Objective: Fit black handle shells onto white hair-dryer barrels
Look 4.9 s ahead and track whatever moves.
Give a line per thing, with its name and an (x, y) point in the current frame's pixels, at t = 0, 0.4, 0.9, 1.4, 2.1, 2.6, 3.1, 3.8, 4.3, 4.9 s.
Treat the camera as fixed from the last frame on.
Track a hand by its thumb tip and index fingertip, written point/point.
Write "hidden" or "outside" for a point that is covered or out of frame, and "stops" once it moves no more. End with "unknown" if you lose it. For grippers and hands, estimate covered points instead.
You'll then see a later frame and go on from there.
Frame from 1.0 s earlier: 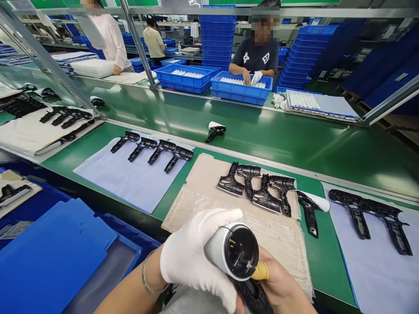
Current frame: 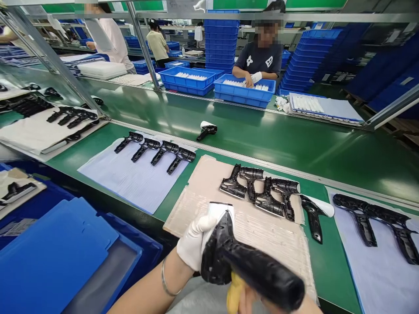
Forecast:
black and white hair-dryer half shell: (226, 253) (231, 255) (235, 229) (237, 235) (241, 242) (246, 251) (253, 261) (256, 274) (254, 264) (239, 227)
black and white hair-dryer half shell: (236, 244) (236, 245) (236, 212) (238, 212) (241, 216) (245, 222) (251, 232) (256, 244) (252, 235) (240, 213)
left hand: (219, 217)/(232, 223) (227, 244)/(224, 211) (233, 262)/(225, 200) (234, 271)/(220, 208) (236, 296)/(222, 213) (234, 305)/(224, 219) outside/(228, 223) outside/(229, 232) outside/(228, 221) (224, 218)/(222, 195)
right hand: (257, 266)/(230, 283) (271, 245)/(241, 286) unknown

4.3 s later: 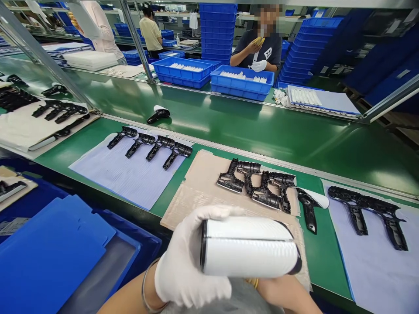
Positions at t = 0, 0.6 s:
black and white hair-dryer half shell: (250, 257) (236, 222)
black and white hair-dryer half shell: (249, 229) (237, 207)
left hand: outside/(224, 216) (220, 213)/(219, 189)
right hand: (236, 272)/(226, 260) (249, 257)/(220, 249)

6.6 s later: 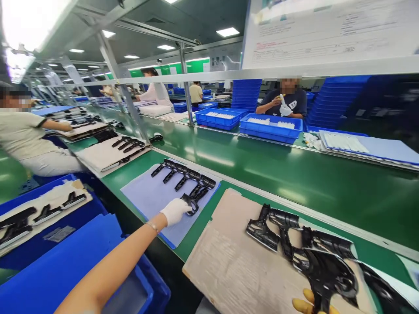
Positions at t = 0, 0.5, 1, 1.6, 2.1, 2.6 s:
black and white hair-dryer half shell: hidden (356, 303) (401, 304) (393, 305) stops
black and white hair-dryer half shell: (262, 230) (262, 230) (262, 230) (264, 235) (230, 217) (237, 252)
black and white hair-dryer half shell: (283, 222) (283, 222) (283, 222) (285, 223) (283, 221) (287, 281)
left hand: (189, 212)/(190, 207) (190, 214)/(194, 213) (205, 232)/(208, 227) (270, 232)/(274, 224) (237, 225)/(236, 221) (238, 261)/(241, 257)

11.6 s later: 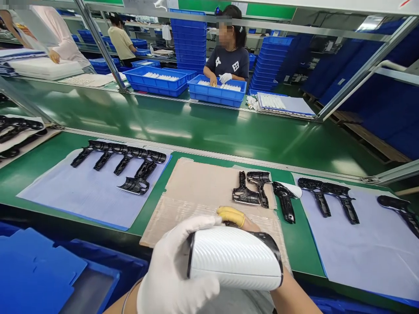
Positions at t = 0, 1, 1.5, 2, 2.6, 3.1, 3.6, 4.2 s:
black and white hair-dryer half shell: (236, 277) (218, 278) (211, 268) (206, 240) (233, 190) (253, 156) (263, 139) (255, 140)
black and white hair-dryer half shell: (236, 251) (231, 258) (216, 252) (215, 229) (232, 184) (253, 153) (264, 137) (256, 137)
black and white hair-dryer half shell: (245, 193) (245, 193) (245, 193) (245, 193) (245, 193) (245, 193) (245, 193) (254, 192)
left hand: (223, 282)/(215, 221) (230, 307)/(223, 225) (225, 259)/(222, 222) (208, 204)/(226, 214) (207, 191)/(222, 201) (221, 225)/(227, 220) unknown
right hand: (224, 229)/(216, 219) (252, 229)/(241, 226) unknown

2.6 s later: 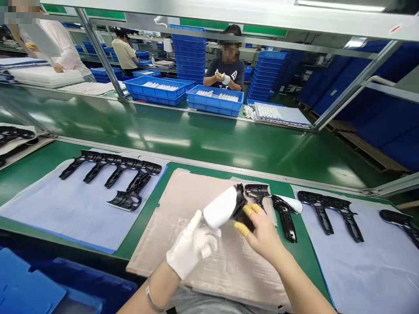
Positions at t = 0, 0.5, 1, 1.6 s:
black and white hair-dryer half shell: (229, 211) (250, 170) (260, 151) (253, 152)
black and white hair-dryer half shell: (227, 205) (250, 167) (261, 148) (253, 149)
black and white hair-dryer half shell: (240, 190) (240, 190) (240, 190) (249, 213)
left hand: (202, 210)/(217, 220) (217, 246)/(224, 240) unknown

